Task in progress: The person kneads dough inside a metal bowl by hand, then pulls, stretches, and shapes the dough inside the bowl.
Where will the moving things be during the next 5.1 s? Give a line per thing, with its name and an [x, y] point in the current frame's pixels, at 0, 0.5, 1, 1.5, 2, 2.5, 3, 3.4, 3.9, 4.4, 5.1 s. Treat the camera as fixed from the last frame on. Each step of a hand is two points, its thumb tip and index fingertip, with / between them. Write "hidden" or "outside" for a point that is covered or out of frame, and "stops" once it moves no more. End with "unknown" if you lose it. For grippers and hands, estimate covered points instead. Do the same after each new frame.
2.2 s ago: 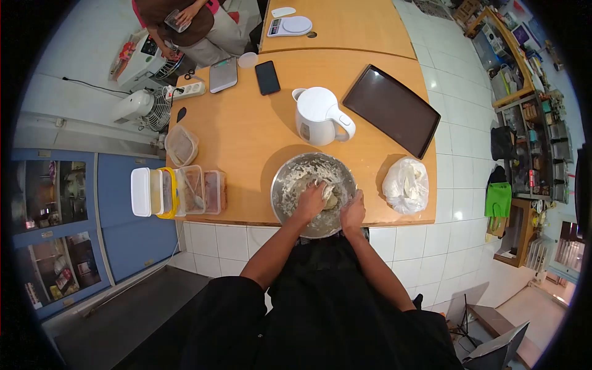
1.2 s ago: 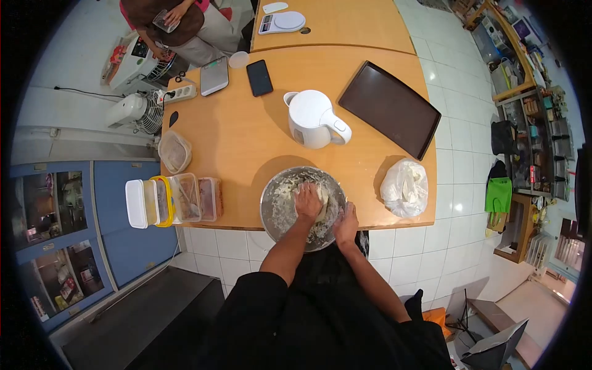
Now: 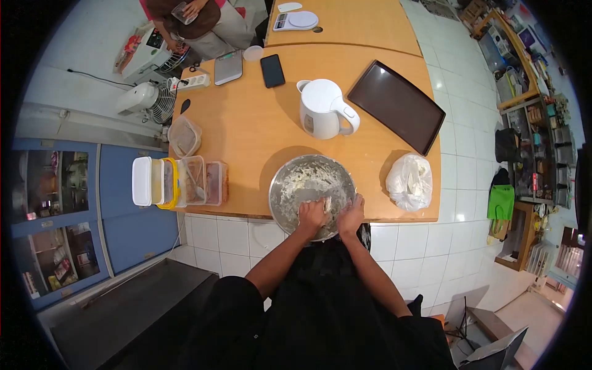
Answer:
lump of pale dough: [317, 211] [317, 202] [317, 195] [317, 200] [318, 200] [309, 213] [316, 205] [311, 191] [308, 186] [307, 210] [309, 200]
left hand: [326, 211]/[322, 199] [331, 198]/[327, 186] [325, 187]/[321, 167] [303, 206]/[306, 191] [306, 207]/[310, 198] [308, 219]/[313, 211] [325, 205]/[321, 195] [322, 190]/[319, 175] [321, 184]/[313, 160] [317, 215]/[313, 200] [322, 197]/[318, 183]

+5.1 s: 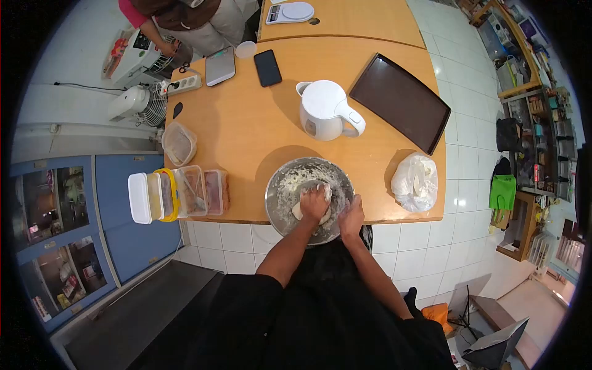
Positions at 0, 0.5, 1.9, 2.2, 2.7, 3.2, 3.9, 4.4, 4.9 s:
lump of pale dough: [313, 204] [311, 198] [314, 218] [314, 201] [316, 196] [316, 211] [313, 197] [311, 190] [308, 218]
left hand: [326, 201]/[322, 187] [325, 194]/[319, 173] [327, 217]/[323, 206] [324, 192]/[322, 177] [325, 199]/[321, 181] [318, 209]/[317, 199] [324, 190]/[320, 176] [325, 184]/[314, 162] [322, 224]/[323, 207]

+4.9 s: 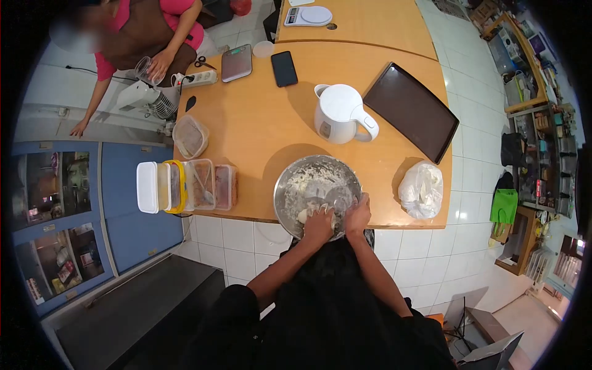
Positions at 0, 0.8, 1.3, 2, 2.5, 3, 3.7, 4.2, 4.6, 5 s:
metal mixing bowl: [317, 198] [319, 199] [319, 198] [319, 200] [320, 197] [321, 197] [328, 206] stops
lump of pale dough: [315, 218] [323, 218] [324, 202] [322, 199] [320, 195] [323, 196] [327, 199] stops
left hand: [329, 225]/[331, 209] [332, 209]/[322, 198] [330, 194]/[324, 181] [329, 190]/[325, 173] [327, 184]/[325, 175] [322, 223]/[329, 201] [319, 198]/[325, 182] [330, 207]/[334, 190] [319, 201]/[324, 188] [327, 201]/[330, 190]
right hand: [355, 201]/[360, 198] [356, 199]/[361, 198] [355, 202]/[360, 198] [356, 202]/[361, 202] [357, 200]/[361, 199] [357, 198]/[363, 196] [359, 200]/[368, 180] [332, 208]/[337, 186] [332, 209]/[335, 195] [329, 212]/[335, 194]

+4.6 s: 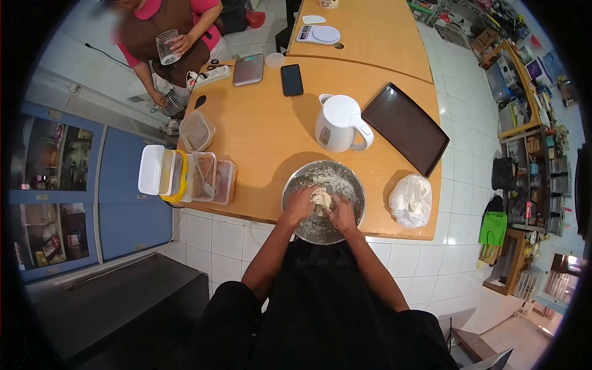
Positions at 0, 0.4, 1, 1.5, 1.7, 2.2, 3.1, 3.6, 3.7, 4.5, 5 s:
left hand: [314, 200]/[320, 189] [321, 202]/[325, 192] [318, 206]/[324, 196] [320, 205]/[321, 195] [316, 204]/[320, 189] [315, 215]/[325, 198] [305, 198]/[307, 188] [320, 200]/[320, 184] [320, 194]/[324, 186] [319, 193]/[322, 186] [322, 191]/[325, 181]
right hand: [326, 210]/[329, 197] [322, 213]/[329, 195] [327, 212]/[332, 201] [329, 214]/[331, 202] [329, 215]/[331, 203] [329, 216]/[329, 202] [329, 212]/[334, 199] [329, 201]/[336, 186] [326, 199]/[326, 190] [326, 201]/[321, 194] [341, 194]/[325, 190]

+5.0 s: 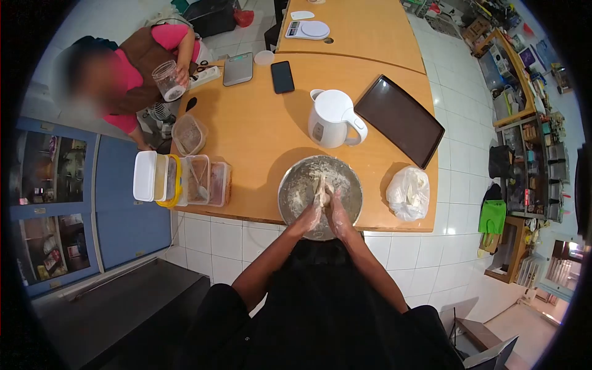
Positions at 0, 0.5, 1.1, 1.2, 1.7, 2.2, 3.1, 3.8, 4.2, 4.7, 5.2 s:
left hand: [318, 188]/[320, 178] [327, 195]/[330, 182] [326, 200]/[329, 193] [328, 201]/[329, 192] [325, 196]/[328, 189] [328, 201]/[327, 191] [328, 204]/[321, 191] [328, 207]/[326, 201] [326, 208]/[322, 198] [324, 206]/[321, 195] [329, 207]/[328, 196]
right hand: [337, 190]/[321, 187] [341, 191]/[333, 190] [327, 203]/[334, 187] [327, 206]/[336, 187] [330, 200]/[332, 194] [333, 200]/[335, 194] [332, 201]/[332, 198] [330, 206]/[332, 201] [329, 205]/[329, 203] [332, 202]/[330, 202] [334, 203]/[337, 199]

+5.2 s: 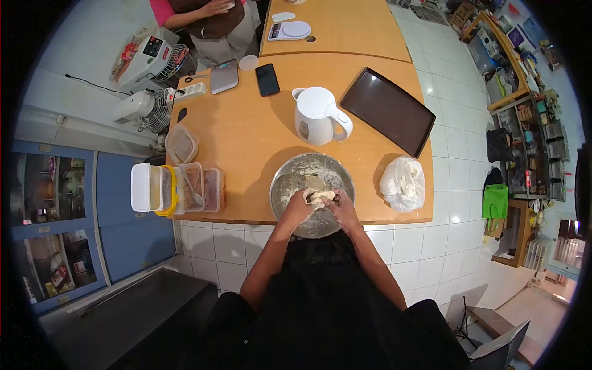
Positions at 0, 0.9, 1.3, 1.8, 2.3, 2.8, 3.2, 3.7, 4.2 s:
left hand: [320, 204]/[319, 192] [318, 197]/[321, 187] [315, 207]/[317, 182] [313, 203]/[313, 186] [311, 201]/[309, 183] [311, 202]/[312, 184] [311, 197]/[314, 185] [316, 205]/[312, 178] [313, 204]/[313, 189]
right hand: [324, 199]/[327, 195] [323, 201]/[324, 189] [320, 201]/[320, 190] [320, 198]/[320, 192] [321, 198]/[320, 189] [319, 197]/[319, 189] [318, 197]/[315, 191] [316, 199]/[316, 194] [319, 198]/[318, 196]

